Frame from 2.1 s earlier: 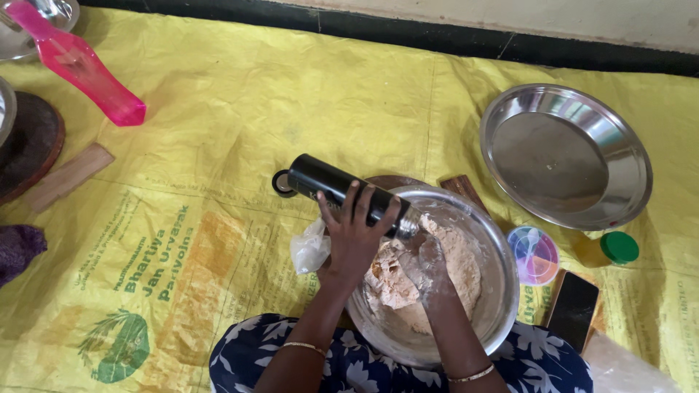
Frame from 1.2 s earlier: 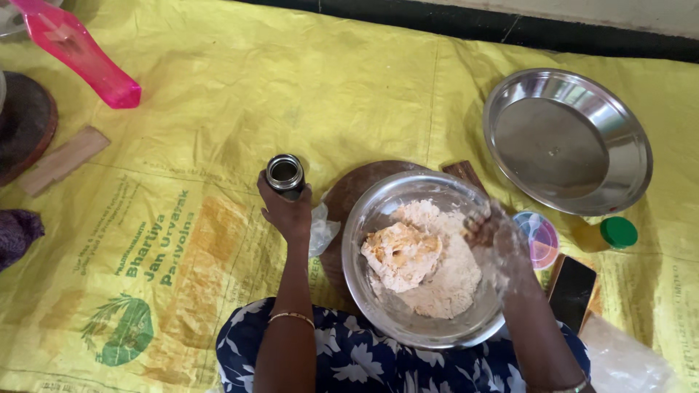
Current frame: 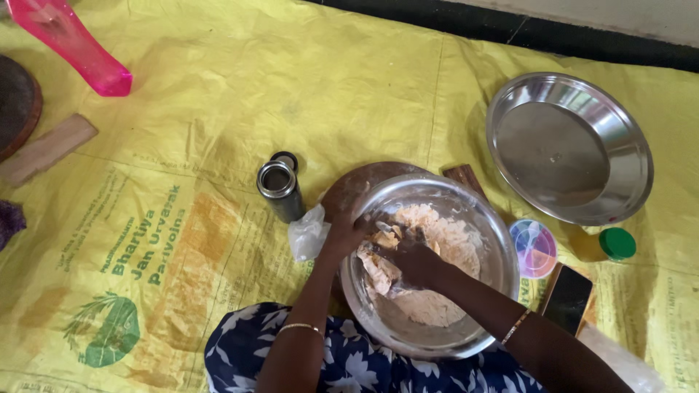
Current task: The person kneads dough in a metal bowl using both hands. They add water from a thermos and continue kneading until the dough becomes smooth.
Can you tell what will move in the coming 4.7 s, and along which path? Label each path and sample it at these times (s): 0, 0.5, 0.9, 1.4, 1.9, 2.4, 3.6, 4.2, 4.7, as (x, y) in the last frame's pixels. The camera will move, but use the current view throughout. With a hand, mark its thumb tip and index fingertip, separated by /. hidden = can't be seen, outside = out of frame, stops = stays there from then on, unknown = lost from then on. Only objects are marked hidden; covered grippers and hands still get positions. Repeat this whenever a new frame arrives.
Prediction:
steel mixing bowl: (430, 266) (429, 270) (426, 269) (426, 269) (434, 272) (433, 272) (417, 246) (415, 245) (419, 237)
lump of dough: (384, 260) (389, 253) (421, 245) (415, 281) (401, 248) (426, 290) (424, 241) (395, 246) (387, 215)
left hand: (365, 220)/(363, 189) (364, 220)/(364, 191) (358, 219)/(359, 200) (358, 219)/(358, 191) (364, 225)/(364, 196) (368, 223)/(362, 195) (346, 218)/(331, 195) (345, 218)/(331, 193) (348, 240)/(333, 223)
right hand: (391, 288)/(369, 245) (379, 252)/(382, 219) (426, 259)/(433, 237) (424, 300)/(433, 253) (390, 248)/(390, 218) (424, 303)/(426, 259) (425, 288)/(421, 262) (394, 255)/(381, 221) (391, 197)/(401, 179)

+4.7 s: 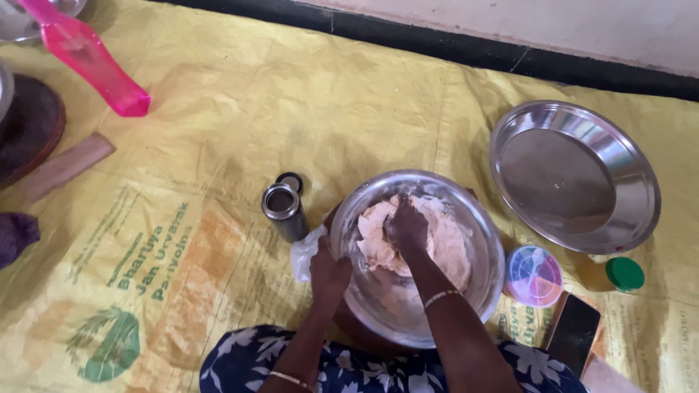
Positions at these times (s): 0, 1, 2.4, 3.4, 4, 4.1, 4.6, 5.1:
steel mixing bowl: (417, 259) (433, 273) (432, 283) (430, 286) (427, 261) (426, 264) (431, 272) (431, 271)
lump of dough: (387, 236) (404, 275) (426, 296) (398, 270) (413, 278) (421, 285) (395, 261) (414, 236)
left hand: (346, 260)/(333, 242) (355, 262)/(345, 236) (361, 236)/(358, 211) (359, 250)/(350, 225) (362, 243)/(345, 216) (361, 240)/(345, 210) (359, 238)/(356, 212) (356, 237)/(350, 206)
right hand: (391, 218)/(402, 200) (420, 304)/(419, 271) (421, 307)/(430, 272) (399, 259)/(410, 234) (435, 294)/(436, 273) (438, 290)/(447, 260) (384, 287)/(370, 257) (414, 222)/(417, 211)

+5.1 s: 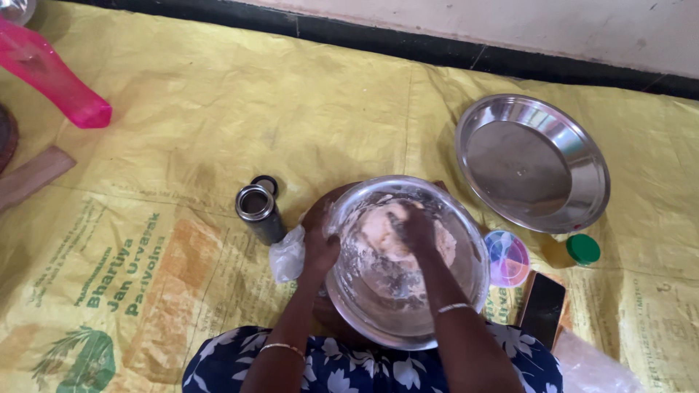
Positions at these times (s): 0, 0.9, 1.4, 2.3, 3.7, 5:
steel mixing bowl: (406, 262) (405, 269) (401, 268) (402, 283) (408, 276) (415, 264)
lump of dough: (389, 230) (370, 251) (387, 256) (379, 290) (392, 277) (383, 246)
left hand: (333, 235)/(325, 205) (332, 241)/(329, 218) (333, 253)/(319, 232) (337, 237)/(324, 208) (337, 242)/(330, 222) (337, 245)/(327, 220)
right hand: (388, 217)/(390, 206) (370, 253)/(367, 225) (402, 263)/(404, 236) (380, 313)/(375, 275) (406, 280)/(409, 255) (388, 244)/(404, 215)

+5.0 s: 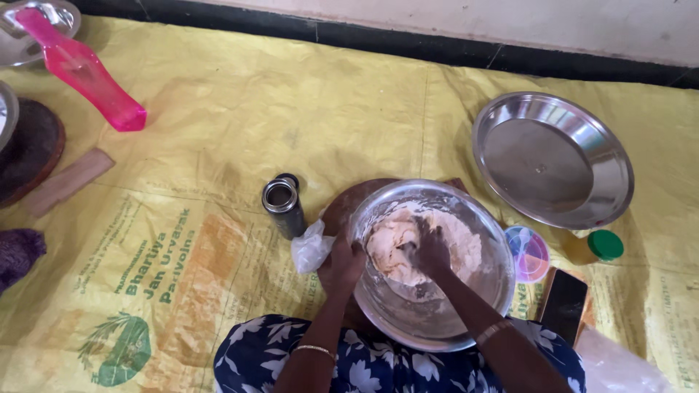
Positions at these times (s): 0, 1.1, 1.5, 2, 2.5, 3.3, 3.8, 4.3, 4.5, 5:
steel mixing bowl: (431, 265) (425, 252) (428, 275) stops
lump of dough: (399, 248) (392, 232) (392, 273) (414, 285) (386, 254) (416, 292) (387, 267) (402, 253) (417, 256) (409, 270)
right hand: (404, 246)/(419, 217) (394, 227)/(406, 214) (406, 275)/(397, 247) (441, 294)/(433, 266) (399, 277)/(368, 251) (431, 310)/(409, 276) (383, 266)/(382, 232) (415, 254)/(427, 223) (434, 287)/(431, 256) (412, 294)/(403, 245)

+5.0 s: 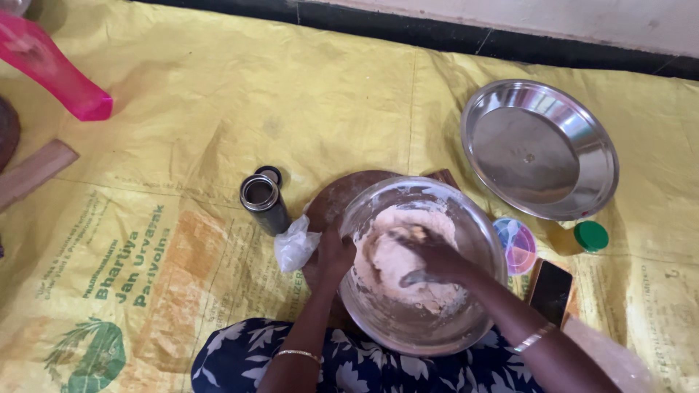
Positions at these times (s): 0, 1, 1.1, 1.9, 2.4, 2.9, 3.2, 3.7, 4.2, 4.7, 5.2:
lump of dough: (402, 262) (399, 242) (401, 241) (409, 276) (411, 275) (408, 277) (397, 274) (386, 252) (398, 250) (412, 264) (394, 272)
right hand: (405, 286)/(397, 236) (407, 242)/(420, 216) (413, 256)/(423, 227) (420, 257)/(426, 235) (413, 240)/(420, 219) (406, 266)/(404, 236) (404, 289)/(383, 254) (375, 241)/(383, 214) (406, 254)/(412, 232) (426, 263)/(433, 239) (389, 257)/(390, 231)

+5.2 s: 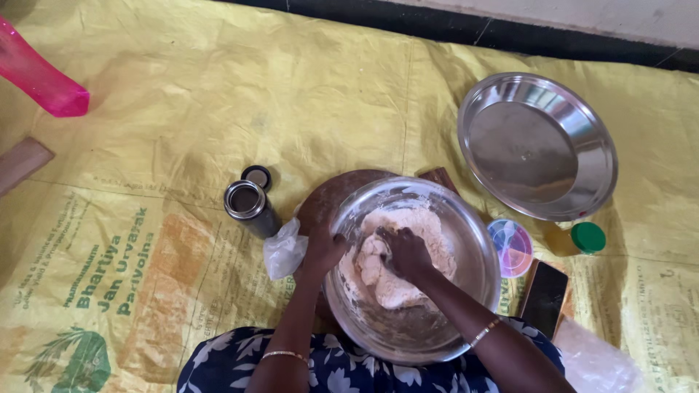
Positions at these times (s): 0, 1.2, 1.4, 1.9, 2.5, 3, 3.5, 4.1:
lump of dough: (389, 271) (378, 257) (379, 245) (407, 257) (398, 280) (392, 263) (392, 278) (385, 249)
right hand: (384, 256)/(384, 230) (373, 250)/(387, 214) (377, 231)/(397, 201) (440, 296)/(435, 261) (390, 263)/(388, 232) (387, 237)/(387, 212) (400, 292)/(375, 251) (377, 240)/(382, 213)

